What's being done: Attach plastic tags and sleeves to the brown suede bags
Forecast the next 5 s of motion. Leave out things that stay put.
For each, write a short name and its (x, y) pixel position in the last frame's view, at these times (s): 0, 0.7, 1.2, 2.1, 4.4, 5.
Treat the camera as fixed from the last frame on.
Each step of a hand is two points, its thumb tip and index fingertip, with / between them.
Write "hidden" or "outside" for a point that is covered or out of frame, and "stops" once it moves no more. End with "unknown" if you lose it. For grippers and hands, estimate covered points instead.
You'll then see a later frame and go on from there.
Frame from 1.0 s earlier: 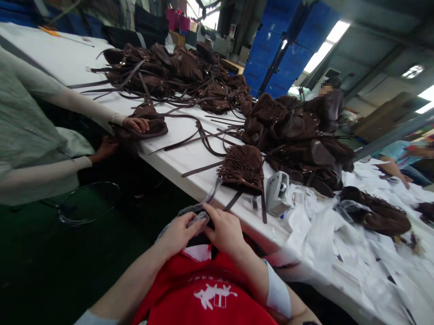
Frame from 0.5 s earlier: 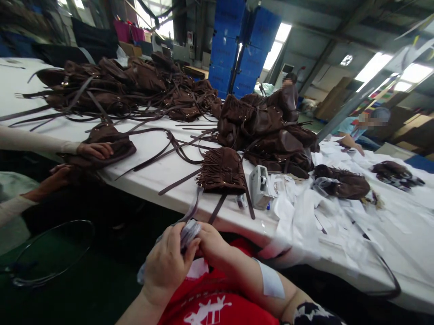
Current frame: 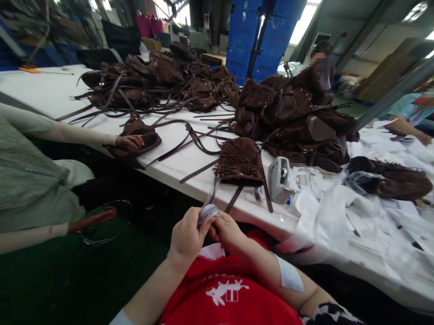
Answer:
strap in plastic sleeve: (207, 215) (216, 210) (224, 206) (226, 213) (229, 203) (230, 199)
left hand: (212, 217)/(204, 215) (221, 215)/(213, 211) (221, 212)/(218, 213) (225, 219)/(219, 219) (227, 203)/(226, 204) (238, 212)/(227, 200)
right hand: (210, 212)/(211, 224) (222, 211)/(218, 210) (223, 210)/(220, 210) (231, 221)/(225, 209) (232, 199)/(225, 206) (237, 200)/(236, 202)

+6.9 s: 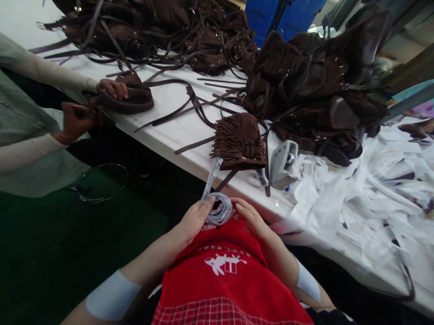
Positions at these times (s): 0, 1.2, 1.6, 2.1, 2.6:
strap in plastic sleeve: (218, 209) (228, 203) (234, 200) (241, 195) (244, 188)
left hand: (218, 198)/(221, 203) (228, 193)/(227, 199) (240, 189)/(234, 195) (248, 195)/(240, 193) (247, 186)/(242, 193)
right hand: (233, 206)/(224, 201) (232, 199)/(229, 192) (240, 195)/(235, 188) (246, 192)/(239, 187) (301, 168)/(300, 167)

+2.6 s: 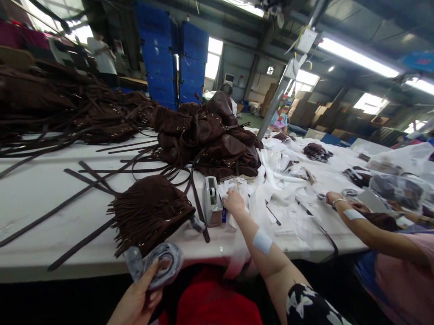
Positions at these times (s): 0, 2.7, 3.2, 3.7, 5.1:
strap in plastic sleeve: (161, 265) (171, 235) (169, 237) (166, 240) (147, 265)
small paper tag: (224, 190) hidden hidden (152, 233) hidden
right hand: (226, 197)/(227, 196) (164, 257)/(169, 250) unknown

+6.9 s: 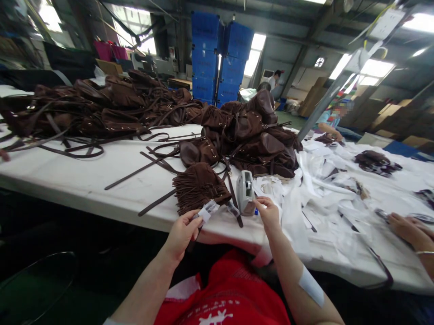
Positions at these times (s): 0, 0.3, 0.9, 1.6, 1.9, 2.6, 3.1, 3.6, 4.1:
strap in plastic sleeve: (206, 213) (206, 212) (208, 212) (211, 211) (208, 212) (203, 244) (208, 245) (192, 249) (193, 248)
left hand: (204, 218)/(204, 215) (205, 216)/(205, 213) (209, 216)/(208, 212) (200, 214)/(208, 221) (198, 219)/(205, 219) (200, 262)/(205, 251) (171, 248)/(169, 241) (167, 278)/(166, 267) (176, 289)/(174, 271)
right hand: (254, 202)/(254, 204) (252, 208)/(252, 213) (214, 214)/(218, 222) (206, 222)/(207, 227) (200, 223)/(202, 228) (216, 242)/(208, 242) (220, 242)/(220, 238) (215, 222)/(217, 219) (211, 201)/(207, 206)

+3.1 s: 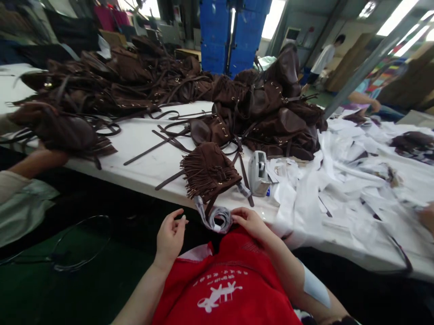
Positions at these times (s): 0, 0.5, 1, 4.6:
strap in plastic sleeve: (219, 218) (204, 221) (205, 220) hidden
brown fringed suede bag: (71, 135) (71, 135) (71, 135) (178, 197)
left hand: (185, 218)/(183, 212) (183, 241)/(181, 233) (191, 250)/(188, 237) (161, 219)/(167, 213)
right hand: (231, 217)/(230, 213) (226, 199)/(228, 196) (223, 179)/(218, 183) (195, 207)/(197, 197)

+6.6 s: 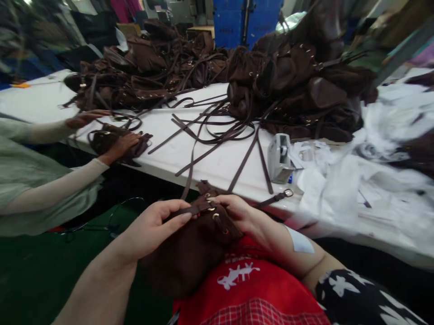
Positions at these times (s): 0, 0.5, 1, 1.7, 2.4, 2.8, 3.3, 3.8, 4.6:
brown fringed suede bag: (190, 246) (215, 236) (209, 237) (206, 235) (198, 236) (206, 240) (213, 238) stops
small blue tool: (289, 178) (289, 178) (292, 178) (283, 204) (234, 226) (245, 218) hidden hidden hidden
left hand: (193, 217)/(197, 218) (222, 219)/(231, 215) (216, 223)/(224, 223) (219, 229)/(225, 237) (219, 234)/(223, 243) (220, 236)/(228, 240) (231, 235)/(235, 244) (234, 237)/(240, 242) (237, 239)/(238, 250)
right hand: (207, 205)/(202, 209) (262, 192)/(261, 200) (288, 171)/(294, 176) (274, 196)/(269, 199) (225, 236)/(228, 240) (242, 222)/(234, 219) (244, 221)/(255, 241) (241, 225)/(250, 246) (243, 227)/(252, 245)

